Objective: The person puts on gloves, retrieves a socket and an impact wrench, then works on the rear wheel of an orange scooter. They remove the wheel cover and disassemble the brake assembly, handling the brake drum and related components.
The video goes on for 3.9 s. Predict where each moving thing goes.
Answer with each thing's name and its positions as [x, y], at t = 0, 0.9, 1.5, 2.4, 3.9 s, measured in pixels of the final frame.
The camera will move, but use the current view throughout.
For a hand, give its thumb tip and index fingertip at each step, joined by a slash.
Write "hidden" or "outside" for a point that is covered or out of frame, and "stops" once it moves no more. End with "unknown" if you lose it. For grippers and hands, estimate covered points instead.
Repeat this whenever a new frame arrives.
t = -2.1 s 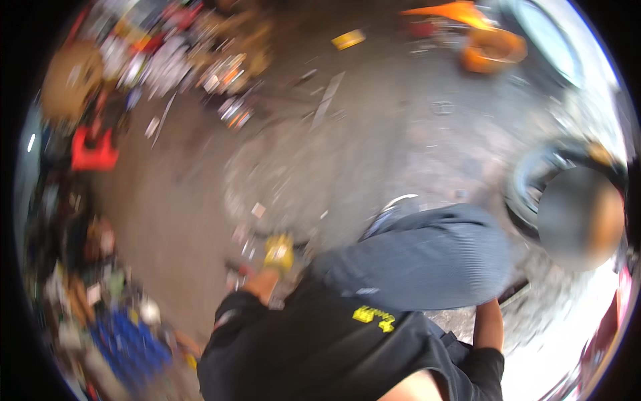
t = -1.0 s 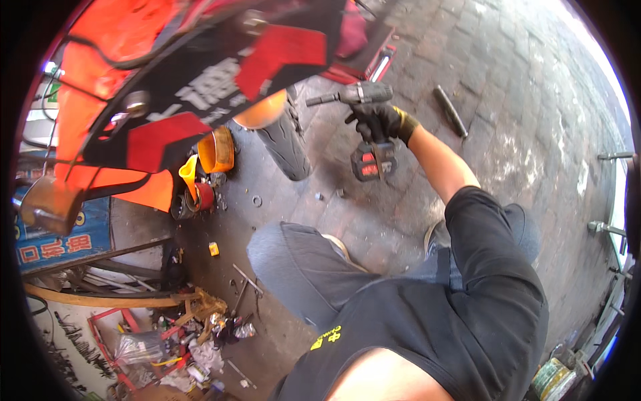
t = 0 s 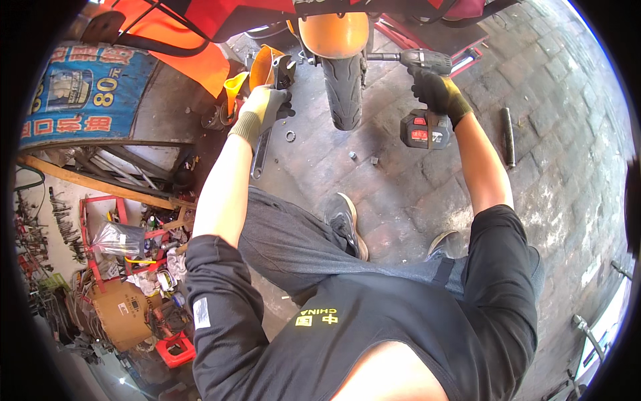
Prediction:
adjustable wrench: [269, 115] [300, 114] stops
left hand: [288, 93]/[290, 97] [314, 93]/[315, 94] [318, 105]/[310, 98] [320, 114]/[305, 96] [308, 107]/[308, 104]
right hand: [411, 78]/[405, 77] [418, 76]/[410, 78] [414, 72]/[411, 76] [409, 81]/[411, 89] [407, 83]/[414, 86]

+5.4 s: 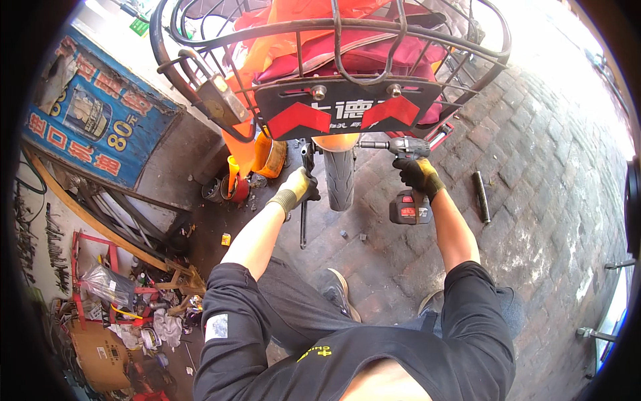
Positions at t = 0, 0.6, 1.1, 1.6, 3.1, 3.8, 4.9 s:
cordless impact wrench: [409, 174] [409, 174] [409, 172] [412, 177] [424, 228] [427, 224] [427, 224]
adjustable wrench: [304, 192] [306, 194] [306, 195] [310, 197] [281, 221] [296, 174] [314, 236]
left hand: [313, 191]/[311, 187] [314, 185]/[313, 186] [317, 191]/[308, 185] [321, 179]/[322, 177] [286, 222]/[283, 216] [304, 171]/[299, 163] [308, 198]/[298, 192]
right hand: [395, 165]/[404, 166] [394, 167]/[398, 166] [398, 163]/[404, 165] [398, 166]/[401, 168] [418, 227]/[431, 219] [426, 211]/[434, 218] [363, 137]/[360, 154]

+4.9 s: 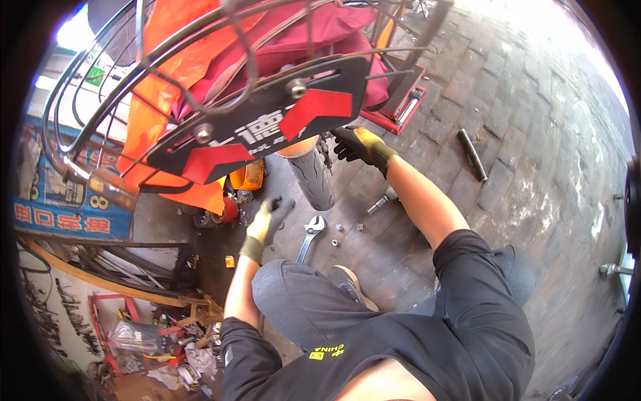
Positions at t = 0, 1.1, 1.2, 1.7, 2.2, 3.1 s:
scooter wheel with black tire: [314, 175] [276, 157] [272, 155] [274, 157] [285, 154] [279, 175]
long axle bolt: hidden [295, 165] [293, 164] [298, 169] [371, 188] hidden
scooter front fork with orange fender and basket: [258, 112] [183, 105] [175, 105] [176, 109] [183, 100] [186, 115]
left hand: [293, 204]/[282, 199] [252, 173]/[246, 158] [253, 160]/[243, 145] [243, 144]/[241, 129] [244, 143]/[243, 132] [256, 161]/[254, 156]
right hand: [330, 127]/[334, 144] [302, 151]/[296, 162] [298, 153]/[291, 164] [301, 151]/[294, 164] [379, 186]/[385, 205] [307, 172]/[315, 164]

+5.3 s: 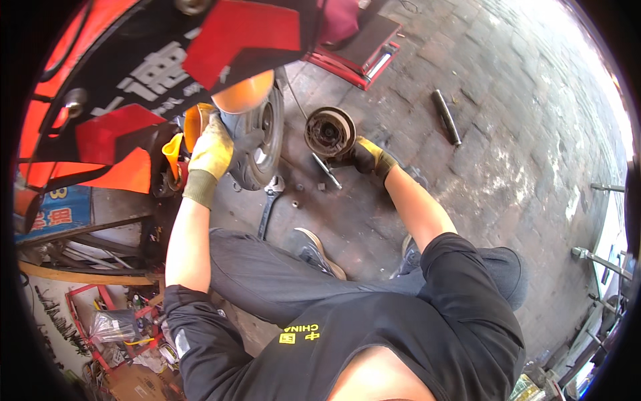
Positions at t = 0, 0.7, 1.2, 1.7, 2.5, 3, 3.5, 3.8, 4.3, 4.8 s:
scooter wheel with black tire: [256, 138] [296, 124] stops
round drum brake plate: [330, 133] [348, 133] [373, 129] [368, 132] [360, 129] [366, 123] [375, 126] [386, 117] [391, 102] [387, 126]
ring of brake shoes: [329, 131] [348, 131] [375, 127] [370, 132] [365, 125] [369, 119] [414, 99] [419, 102] [428, 109] [437, 115]
left hand: [246, 138]/[220, 115] [347, 135]/[309, 101] [365, 117]/[347, 119] [368, 129]/[355, 120] [364, 125]/[337, 129] [351, 103]/[372, 108] [361, 109]/[373, 114] [365, 98]/[382, 103] [389, 120]/[374, 97] [408, 139]/[366, 87]
right hand: [335, 158]/[326, 152] [350, 160]/[336, 154] [374, 162]/[362, 154] [385, 122]/[390, 102] [373, 128]/[375, 115] [367, 138]/[376, 116] [409, 100]/[410, 94] [402, 117]/[417, 124] [409, 130]/[419, 142] [400, 147]/[407, 162]

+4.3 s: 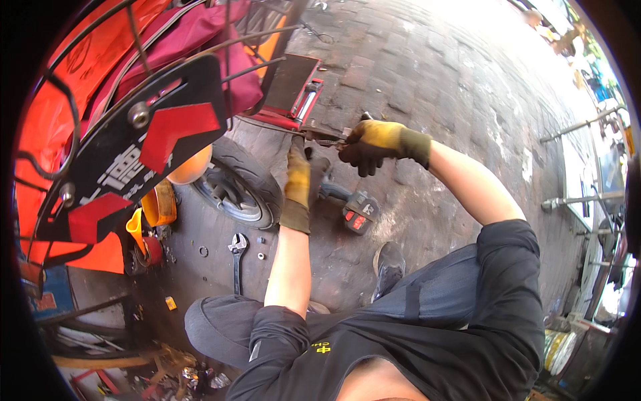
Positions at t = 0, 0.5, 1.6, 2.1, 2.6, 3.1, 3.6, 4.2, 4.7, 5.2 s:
round drum brake plate: [320, 138] [320, 162] [323, 159] [328, 168] stops
left hand: [325, 155]/[307, 137] [346, 167]/[296, 131] [337, 166]/[303, 136] [327, 175]/[313, 153] [319, 175]/[313, 151] [323, 179]/[314, 154] [332, 176]/[319, 150] [340, 174]/[316, 154] stops
right hand: [344, 159]/[356, 168] [339, 178]/[349, 189] [353, 175]/[353, 172] [358, 186]/[355, 181] [355, 184]/[357, 175] [349, 175]/[351, 170] [354, 175]/[350, 172] [347, 177]/[349, 171] stops

